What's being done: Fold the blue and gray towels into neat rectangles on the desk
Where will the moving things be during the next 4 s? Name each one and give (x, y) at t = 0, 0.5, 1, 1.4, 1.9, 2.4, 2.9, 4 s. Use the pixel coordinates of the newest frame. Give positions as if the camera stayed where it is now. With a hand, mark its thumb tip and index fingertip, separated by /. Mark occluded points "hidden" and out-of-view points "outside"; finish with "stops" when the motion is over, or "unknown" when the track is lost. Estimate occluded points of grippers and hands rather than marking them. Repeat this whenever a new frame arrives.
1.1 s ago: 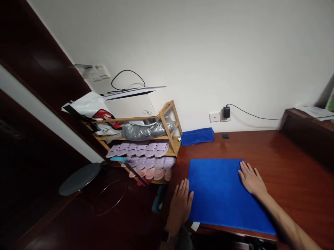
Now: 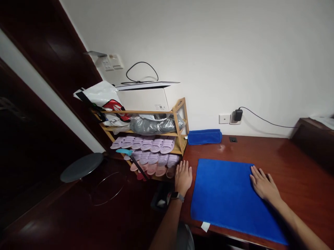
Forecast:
blue towel with white tag: (231, 193) (233, 189) (259, 167) (264, 165) (277, 154) (274, 154) stops
blue towel with white tag: (205, 140) (205, 140) (205, 140) (205, 140) (205, 140) (205, 140) (205, 140) (223, 172)
left hand: (190, 168)/(188, 160) (191, 168)/(190, 162) (191, 169)/(189, 163) (191, 169)/(189, 163) (191, 169)/(189, 163) (191, 170)/(189, 163) (190, 171)/(189, 165) (228, 193)/(230, 191)
right hand: (251, 176)/(252, 167) (218, 190)/(220, 176) (247, 167)/(246, 158) (250, 176)/(251, 165) (264, 163)/(264, 157) (228, 152)/(225, 149) (200, 151)/(199, 147) (239, 189)/(233, 185)

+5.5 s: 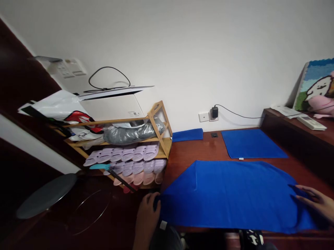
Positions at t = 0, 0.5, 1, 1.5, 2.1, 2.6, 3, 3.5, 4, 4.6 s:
blue towel with white tag: (232, 193) (236, 191) (230, 188) (228, 183) (228, 186) stops
left hand: (161, 198)/(161, 194) (192, 187)/(192, 184) (169, 159)/(171, 160) (170, 160)/(172, 158) (182, 168)/(182, 161) (182, 169)/(182, 161) (182, 169)/(182, 161) (182, 169)/(181, 161) stops
right hand: (298, 193)/(294, 187) (304, 189)/(299, 187) (278, 164)/(278, 161) (280, 159)/(277, 157) (265, 166)/(263, 160) (252, 156)/(253, 150) (253, 154)/(254, 148) (263, 166)/(263, 158) (230, 162)/(230, 155) (258, 164)/(262, 157)

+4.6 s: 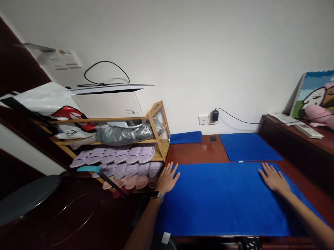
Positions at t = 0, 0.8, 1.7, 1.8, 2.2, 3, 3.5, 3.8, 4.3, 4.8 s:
right hand: (258, 170)/(262, 163) (208, 169)/(209, 160) (264, 167)/(267, 162) (250, 165)/(252, 159) (201, 175)/(201, 165) (262, 167)/(265, 162) (219, 173)/(219, 164) (264, 169)/(267, 163) (208, 192)/(207, 178) (269, 203)/(264, 191)

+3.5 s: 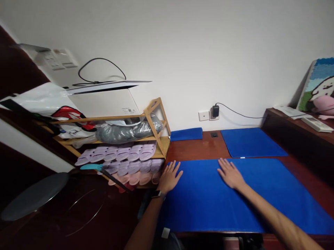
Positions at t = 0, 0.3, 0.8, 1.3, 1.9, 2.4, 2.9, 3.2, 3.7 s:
left hand: (182, 172)/(181, 163) (179, 171)/(177, 162) (183, 197)/(185, 184) (183, 202)/(185, 187) (178, 176)/(179, 168) (179, 171)/(179, 162) stops
right hand: (219, 169)/(220, 160) (267, 166)/(270, 159) (207, 189)/(206, 175) (270, 201)/(266, 188) (236, 173)/(235, 163) (260, 167)/(260, 159) (266, 163)/(268, 156) (208, 173)/(207, 163) (273, 168)/(271, 160)

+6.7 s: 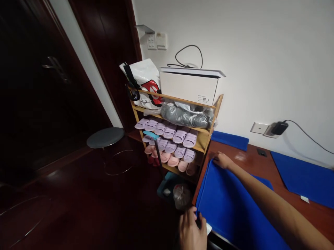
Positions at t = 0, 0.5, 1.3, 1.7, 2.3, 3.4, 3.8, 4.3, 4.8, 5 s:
blue towel with white tag: (235, 207) (237, 208) (302, 238) outside hidden (313, 236) (267, 218) (260, 211) stops
left hand: (196, 214)/(197, 210) (197, 216)/(200, 213) (236, 203)/(230, 204) (287, 174)/(278, 179) outside/(304, 173) (238, 159)/(235, 158) (248, 180)/(250, 176) (231, 187)/(224, 176) (243, 184)/(239, 171) (242, 186)/(237, 173)
right hand: (214, 162)/(212, 161) (213, 163)/(211, 162) (311, 172)/(294, 170) outside outside (311, 166)/(301, 160) (266, 199)/(265, 189) (265, 188)/(260, 177) (274, 194)/(272, 183) (271, 188)/(271, 178)

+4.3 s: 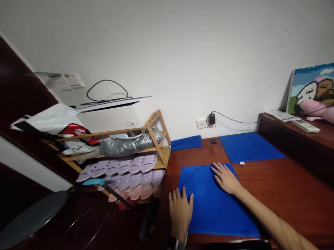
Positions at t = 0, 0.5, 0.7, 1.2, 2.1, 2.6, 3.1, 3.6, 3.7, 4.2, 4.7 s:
left hand: (190, 191)/(184, 184) (201, 182)/(197, 171) (200, 183)/(195, 173) (221, 173)/(220, 166) (192, 175)/(190, 167) (205, 175)/(201, 167) (189, 177)/(185, 169) (225, 175)/(221, 165) (226, 175)/(221, 166) (188, 179)/(185, 170) (190, 177)/(187, 168)
right hand: (215, 176)/(212, 167) (223, 175)/(223, 166) (221, 171)/(222, 162) (224, 172)/(225, 163) (224, 172)/(225, 163) (224, 172)/(225, 164) (226, 174)/(226, 165) (227, 175)/(226, 166) (227, 175)/(226, 166) (226, 174)/(226, 165) (224, 171)/(225, 163)

